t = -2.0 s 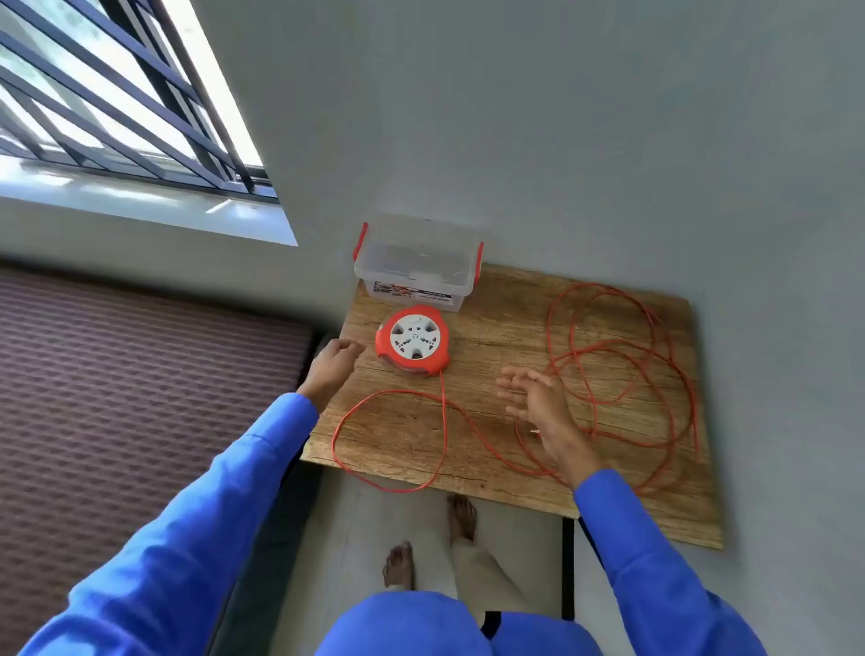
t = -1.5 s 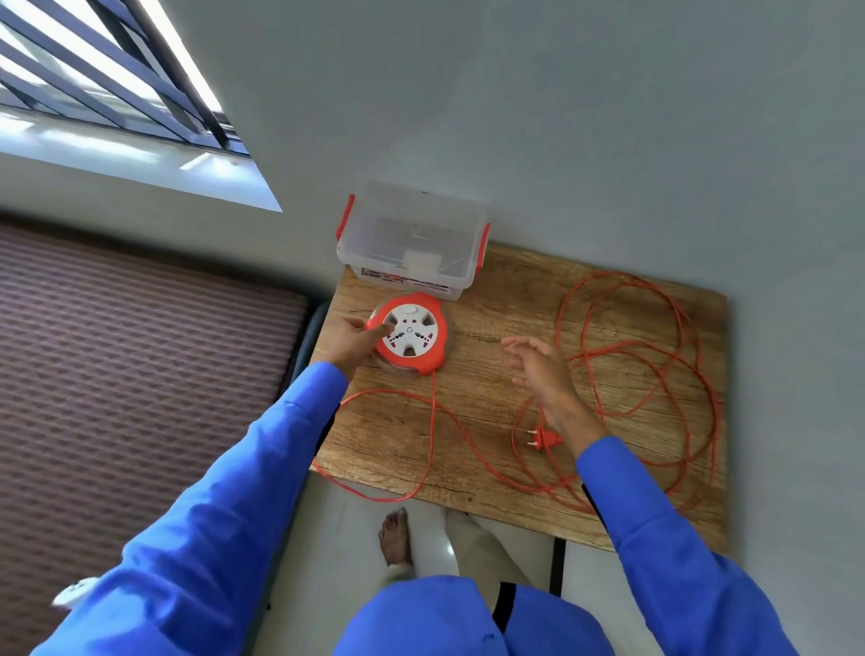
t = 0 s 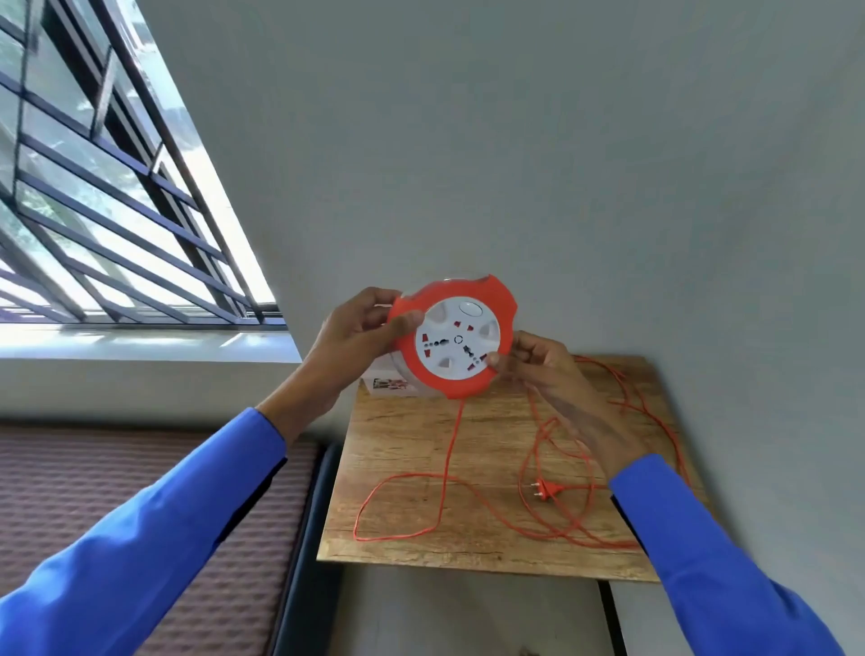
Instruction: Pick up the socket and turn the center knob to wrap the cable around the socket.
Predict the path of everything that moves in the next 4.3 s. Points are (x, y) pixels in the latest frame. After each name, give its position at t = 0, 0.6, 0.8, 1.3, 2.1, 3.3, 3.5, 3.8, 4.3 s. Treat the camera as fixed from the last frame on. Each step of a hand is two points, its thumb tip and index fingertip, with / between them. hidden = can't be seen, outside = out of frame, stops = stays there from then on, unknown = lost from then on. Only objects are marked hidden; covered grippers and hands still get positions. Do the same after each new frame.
orange and white extension cord reel: (456, 338) (497, 309) (458, 314) (428, 321) (431, 302) (462, 309) (465, 310) (441, 307) (444, 321)
left hand: (416, 316)/(410, 306) (403, 353)/(390, 323) (441, 326)/(444, 294) (390, 295)/(415, 282) (402, 257)/(438, 257) (448, 269)/(450, 264) (452, 267)/(444, 263) (414, 265)/(438, 264) (407, 270)/(455, 281)
right hand: (489, 360)/(481, 341) (535, 313)/(507, 306) (492, 323)/(471, 315) (461, 328)/(480, 342) (465, 313)/(427, 323) (447, 282)/(467, 304) (458, 270)/(472, 319) (481, 287)/(462, 270) (488, 298)/(433, 338)

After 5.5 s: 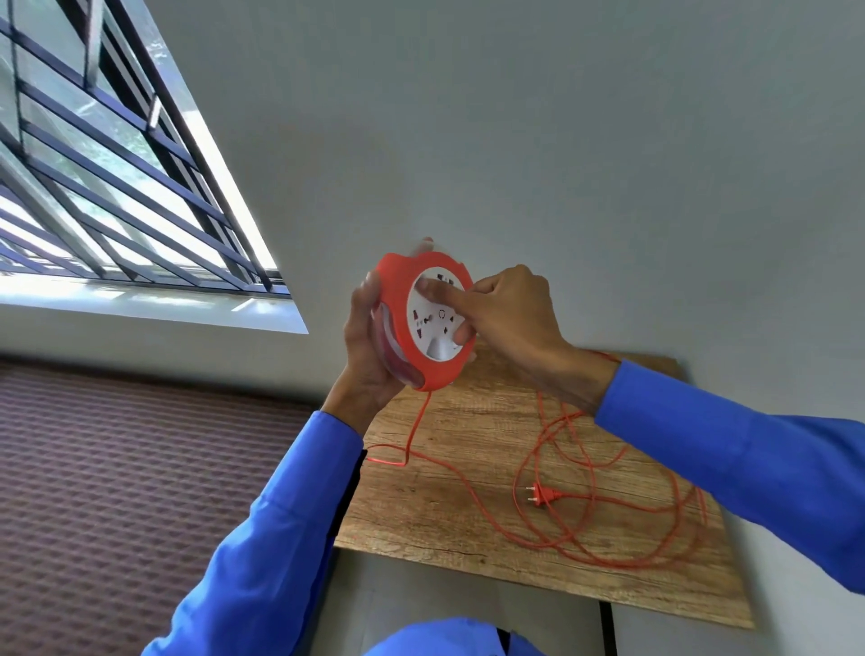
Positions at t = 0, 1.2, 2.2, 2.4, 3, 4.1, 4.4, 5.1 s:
orange and white extension cord reel: (426, 321) (422, 327) (429, 329) (431, 334) (420, 332) (426, 333) (430, 339) (434, 345)
left hand: (407, 269)/(443, 263) (386, 268)/(451, 277) (400, 269)/(461, 280) (404, 272)/(465, 285) (377, 268)/(448, 280) (399, 275)/(446, 278) (390, 277)/(455, 285) (402, 273)/(473, 299)
right hand: (428, 273)/(449, 315) (427, 350)/(407, 296) (509, 330)/(450, 337) (502, 311)/(436, 353) (476, 310)/(417, 344) (463, 343)/(467, 329) (507, 320)/(445, 351) (490, 312)/(452, 357)

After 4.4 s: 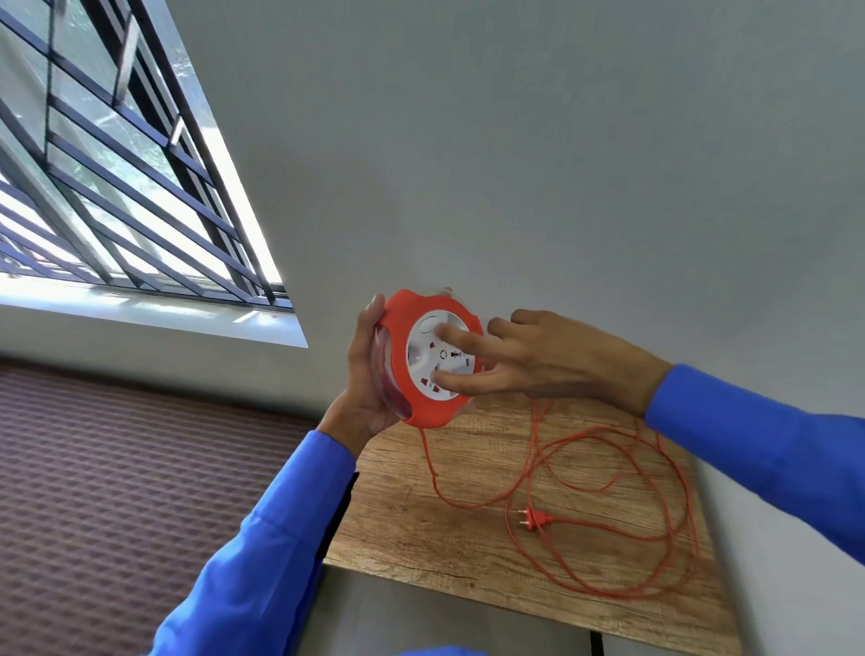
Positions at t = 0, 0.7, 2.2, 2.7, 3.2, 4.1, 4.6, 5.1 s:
left hand: (395, 297)/(456, 307) (406, 293)/(473, 321) (380, 299)/(427, 296) (393, 297)/(455, 306) (386, 305)/(452, 321) (405, 306)/(435, 301) (397, 315)/(420, 308) (383, 302)/(448, 313)
right hand: (505, 342)/(444, 369) (489, 334)/(450, 376) (459, 322)/(450, 351) (487, 361)/(451, 377) (468, 348)/(426, 395) (455, 335)/(437, 381) (441, 340)/(402, 354) (495, 383)/(446, 385)

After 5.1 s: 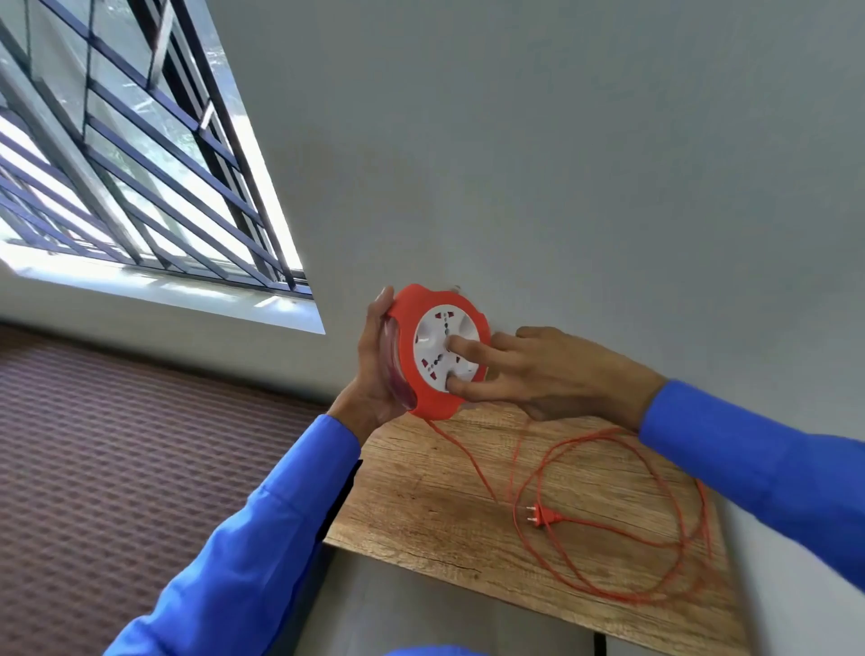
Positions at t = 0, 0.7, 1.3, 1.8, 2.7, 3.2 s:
orange and white extension cord reel: (437, 350) (448, 358) (445, 333) (431, 331) (475, 351) (470, 361)
left hand: (399, 289)/(464, 304) (423, 289)/(485, 310) (431, 284)/(460, 285) (413, 287)/(440, 280) (465, 281)/(514, 326) (471, 287)/(513, 343)
right hand: (508, 377)/(459, 375) (490, 337)/(443, 374) (449, 292)/(467, 331) (474, 322)/(463, 337) (546, 352)/(491, 376) (534, 333)/(494, 366)

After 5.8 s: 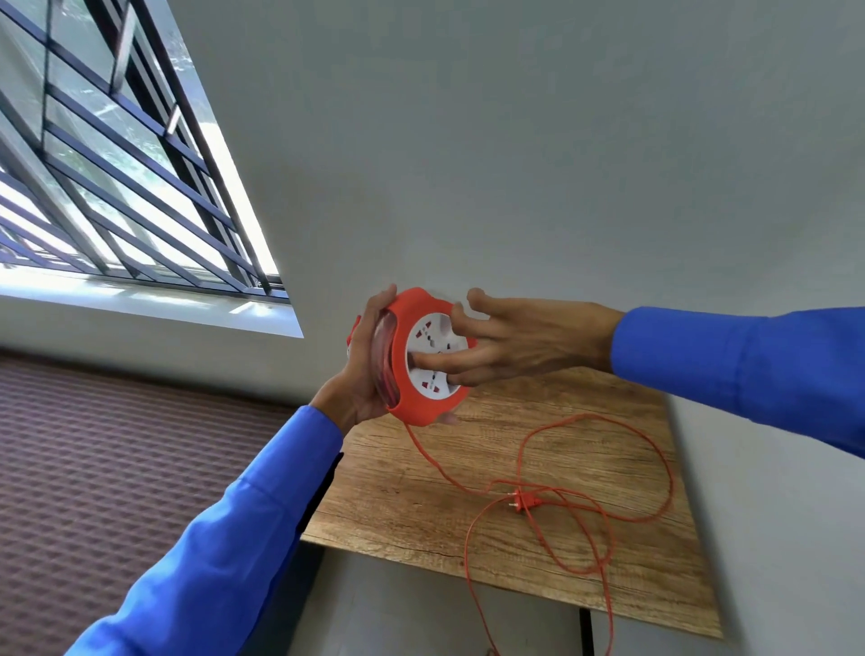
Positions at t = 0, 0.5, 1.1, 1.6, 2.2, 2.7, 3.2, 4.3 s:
orange and white extension cord reel: hidden hidden (430, 364) (424, 327) (414, 339) (414, 346) (419, 349) (422, 343)

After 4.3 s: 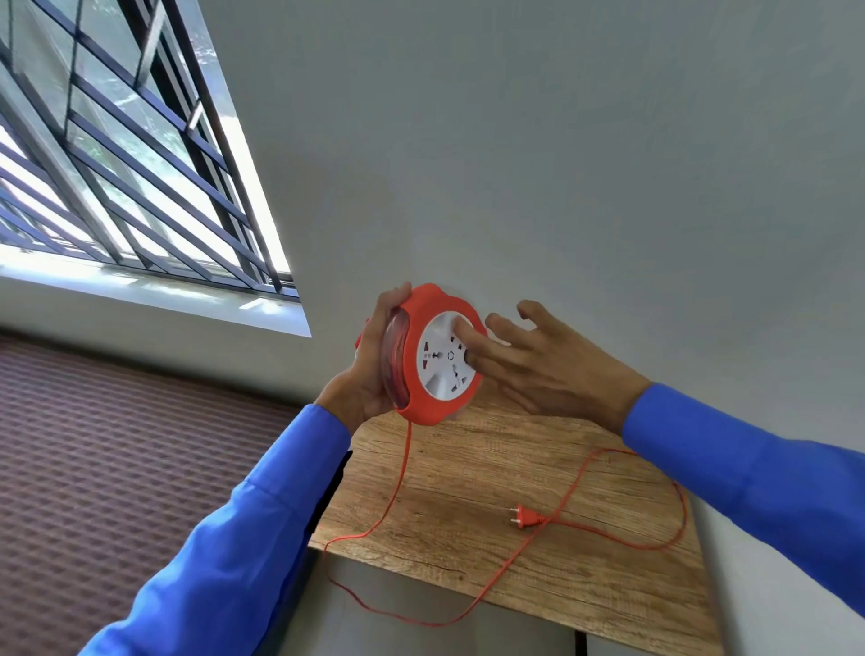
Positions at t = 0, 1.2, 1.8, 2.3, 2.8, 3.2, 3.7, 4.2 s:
orange and white extension cord reel: (435, 354) (438, 376) (431, 369) (416, 354) (428, 363) (424, 359) (442, 372) (436, 353)
left hand: (415, 287)/(469, 324) (427, 322)/(459, 334) (396, 310)/(448, 330) (380, 307)/(432, 313) (423, 324)/(453, 331) (401, 306)/(446, 320) (417, 306)/(471, 331) (423, 299)/(459, 306)
right hand: (501, 370)/(483, 345) (462, 348)/(440, 358) (460, 406)/(437, 340) (445, 399)/(424, 320) (466, 376)/(448, 375) (465, 375)/(453, 373) (512, 396)/(478, 374) (467, 357)/(438, 322)

